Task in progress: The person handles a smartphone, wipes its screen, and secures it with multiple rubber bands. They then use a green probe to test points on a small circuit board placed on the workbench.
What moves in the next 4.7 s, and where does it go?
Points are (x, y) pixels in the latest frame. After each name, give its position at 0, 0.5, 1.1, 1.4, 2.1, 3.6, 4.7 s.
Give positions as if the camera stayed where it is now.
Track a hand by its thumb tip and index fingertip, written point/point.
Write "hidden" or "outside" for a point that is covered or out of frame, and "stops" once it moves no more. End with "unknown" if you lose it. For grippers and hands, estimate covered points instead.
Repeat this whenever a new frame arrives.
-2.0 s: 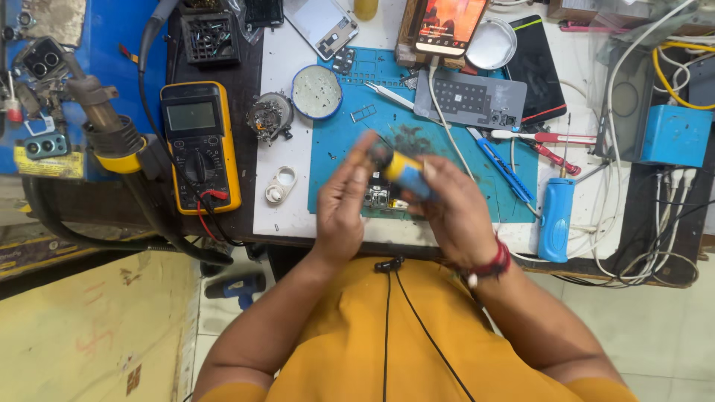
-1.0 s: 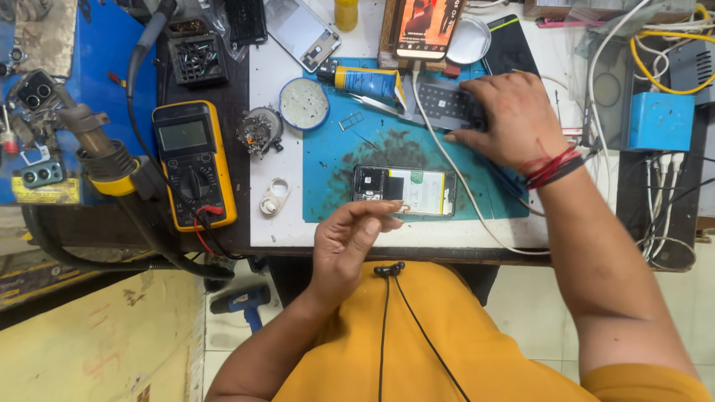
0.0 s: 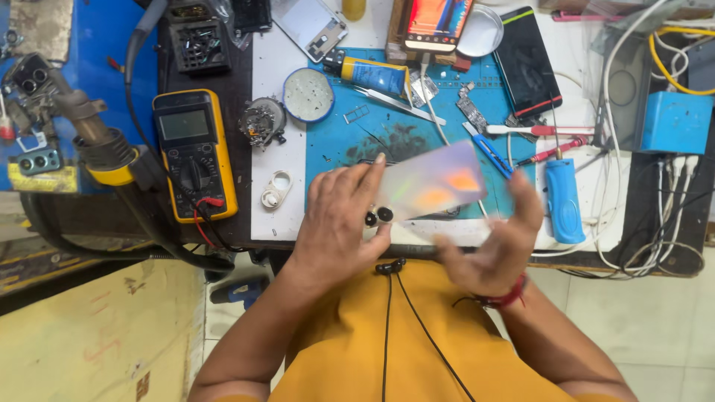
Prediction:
iridescent phone back cover: (427, 184) (404, 213) (394, 184) (390, 185) (390, 184) (398, 184) (409, 187)
smartphone: (407, 181) (407, 181) (395, 186) (390, 186) (390, 185) (398, 186) (410, 187)
left hand: (386, 223)/(378, 155) (380, 250)/(364, 170) (334, 208)/(340, 197) (337, 210)/(343, 200) (346, 214)/(352, 199) (356, 195)/(368, 124) (370, 208)/(380, 138)
right hand: (433, 229)/(472, 197) (418, 243)/(413, 203) (406, 216)/(394, 180) (403, 217)/(388, 183) (402, 218)/(388, 183) (404, 207)/(405, 161) (443, 211)/(458, 178)

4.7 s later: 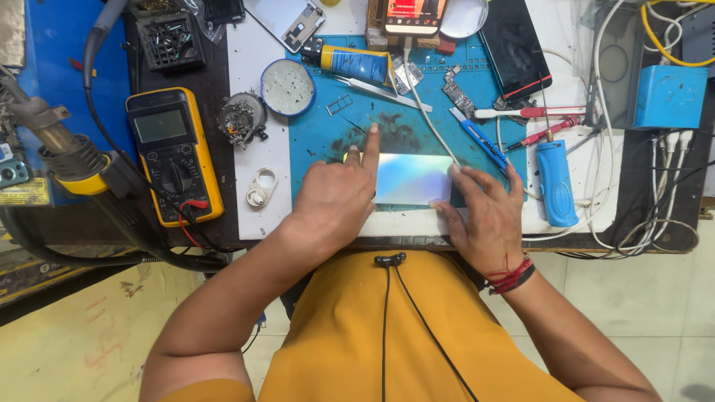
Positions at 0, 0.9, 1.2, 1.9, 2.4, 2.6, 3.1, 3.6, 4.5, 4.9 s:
iridescent phone back cover: (402, 179) (407, 176) (405, 176) (394, 178) (385, 177) (384, 177) (382, 178) (382, 180) (387, 185) (387, 185)
smartphone: (402, 181) (406, 178) (405, 179) (394, 181) (386, 180) (385, 180) (384, 180) (385, 182) (388, 188) (388, 188)
SIM card tray: (340, 104) (340, 104) (340, 104) (340, 104) (340, 104) (340, 104) (340, 104) (340, 104) (340, 104) (385, 104)
left hand: (363, 202)/(371, 129) (371, 199)/(374, 144) (373, 201)/(371, 145) (374, 204)/(373, 143) (374, 213)/(366, 134) (376, 207)/(348, 145) (349, 214)/(337, 186) (350, 224)/(347, 196) (368, 249)/(387, 193) (392, 241)/(387, 215)
right hand: (438, 203)/(454, 169) (444, 224)/(451, 210) (451, 203)/(459, 156) (404, 202)/(405, 154) (391, 205)/(388, 153) (387, 205)/(387, 150) (384, 207)/(388, 151) (383, 209)/(389, 152) (421, 213)/(396, 154) (337, 115)/(323, 91)

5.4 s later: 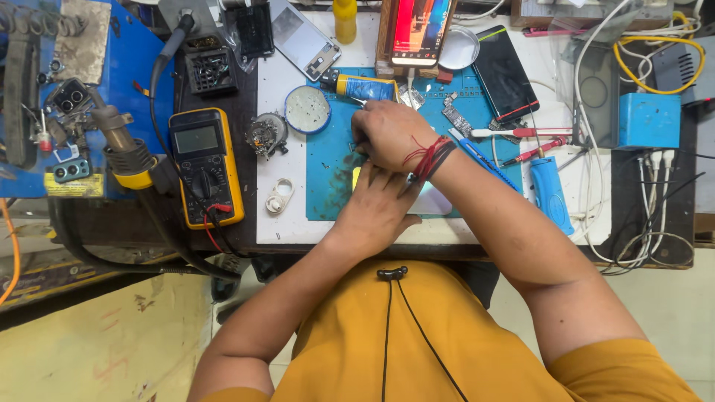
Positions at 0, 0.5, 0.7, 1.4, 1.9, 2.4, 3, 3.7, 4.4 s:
iridescent phone back cover: (422, 199) (423, 184) (439, 176) hidden hidden hidden (429, 201) (446, 211) hidden
smartphone: (422, 200) (423, 188) (436, 181) (407, 182) (408, 183) (420, 191) (429, 213) (433, 219) (397, 197)
SIM card tray: (441, 124) (502, 121) hidden hidden hidden hidden hidden hidden hidden
left hand: (416, 223)/(420, 174) (427, 214)/(426, 166) (414, 192)/(422, 165) (401, 180)/(410, 173) (388, 159)/(393, 136) (414, 202)/(421, 181) (417, 228)/(422, 214) (427, 233)/(435, 216) (377, 193)/(378, 168)
right hand: (362, 149)/(361, 139) (515, 116)/(514, 105) (523, 170)/(523, 159) (464, 182)/(466, 163) (426, 203)/(416, 183) (435, 201)/(448, 171) (437, 227)/(443, 207) (440, 224)/(442, 187) (424, 201)/(421, 182)

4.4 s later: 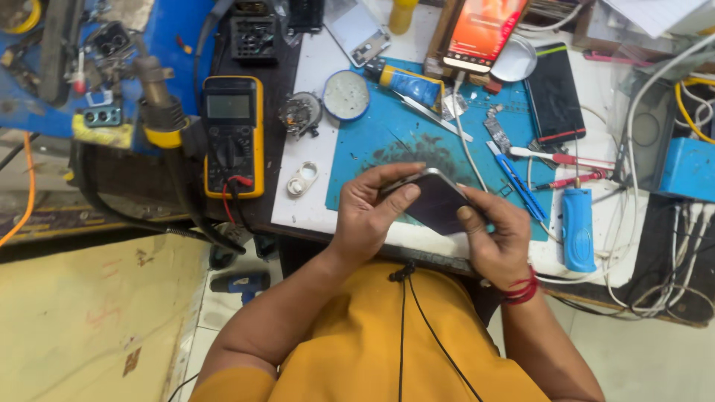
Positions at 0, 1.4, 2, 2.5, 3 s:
smartphone: (433, 202) (438, 221) (405, 190) (405, 200) (415, 210)
left hand: (414, 194)/(419, 169) (434, 250)/(452, 226) (425, 205)/(441, 175) (412, 187)/(423, 162) (402, 199)/(407, 186)
right hand: (458, 211)/(459, 190) (463, 213)/(458, 190) (440, 231)/(427, 221) (436, 237)/(427, 220) (436, 251)/(450, 234)

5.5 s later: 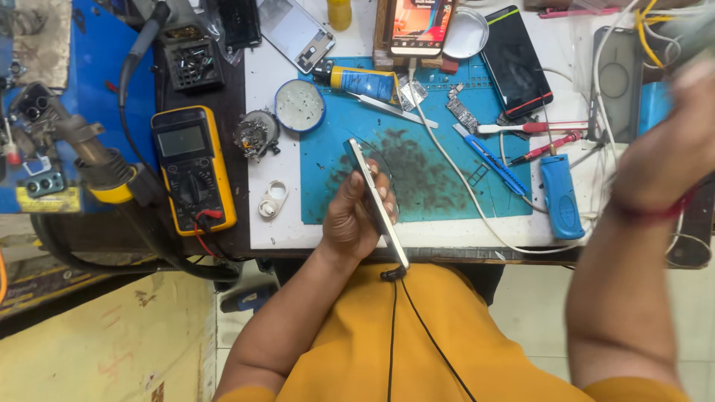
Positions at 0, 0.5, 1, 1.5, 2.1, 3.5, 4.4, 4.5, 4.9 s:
iridescent phone back cover: hidden hidden hidden hidden (382, 164) (420, 219) (419, 197) (418, 203) (486, 211)
smartphone: (378, 203) (381, 189) (378, 179) (377, 186) (382, 164) (420, 219) (419, 197) (418, 203) (484, 210)
grey cleaning cloth: (695, 56) (405, 244) (412, 233) (406, 243) (425, 219) (446, 199) (469, 199) (469, 205) hidden
left hand: (353, 175)/(372, 173) (367, 175)/(380, 171) (380, 169)/(388, 165) (369, 167)/(379, 159) (329, 162)/(386, 122) (439, 214)/(441, 206) (402, 211)/(418, 195) (404, 209)/(416, 197) (424, 229)/(425, 211)
right hand: (684, 67)/(695, 52) (422, 256)/(420, 246) (407, 234)/(412, 234) (413, 248)/(419, 248) (428, 205)/(429, 197) (429, 154)/(431, 148) (490, 157)/(490, 155) (473, 166)/(476, 163) (384, 227)/(381, 218)

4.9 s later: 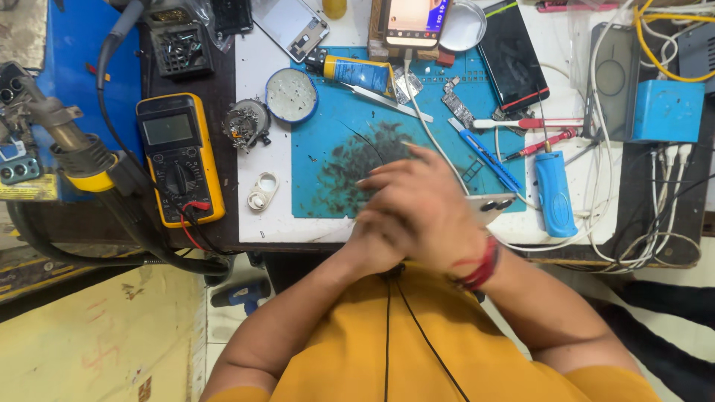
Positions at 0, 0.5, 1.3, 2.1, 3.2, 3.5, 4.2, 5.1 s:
iridescent phone back cover: (483, 207) (346, 142) hidden hidden hidden hidden hidden hidden
smartphone: (480, 205) (346, 142) (446, 180) (398, 181) (393, 200) (396, 201) (401, 209) (445, 194)
left hand: (419, 224)/(420, 205) (325, 155)/(332, 149) (450, 246)/(444, 190) (334, 157)/(413, 143) (335, 143)/(416, 159) (342, 145)/(415, 154) (348, 151)/(426, 173) (385, 132)/(463, 149)
right hand: (379, 221)/(377, 211) (335, 294)/(319, 253) (454, 193)/(435, 177) (422, 223)/(407, 196) (436, 220)/(409, 210) (439, 218)/(411, 207) (456, 222)/(421, 214) (508, 197)/(466, 190)

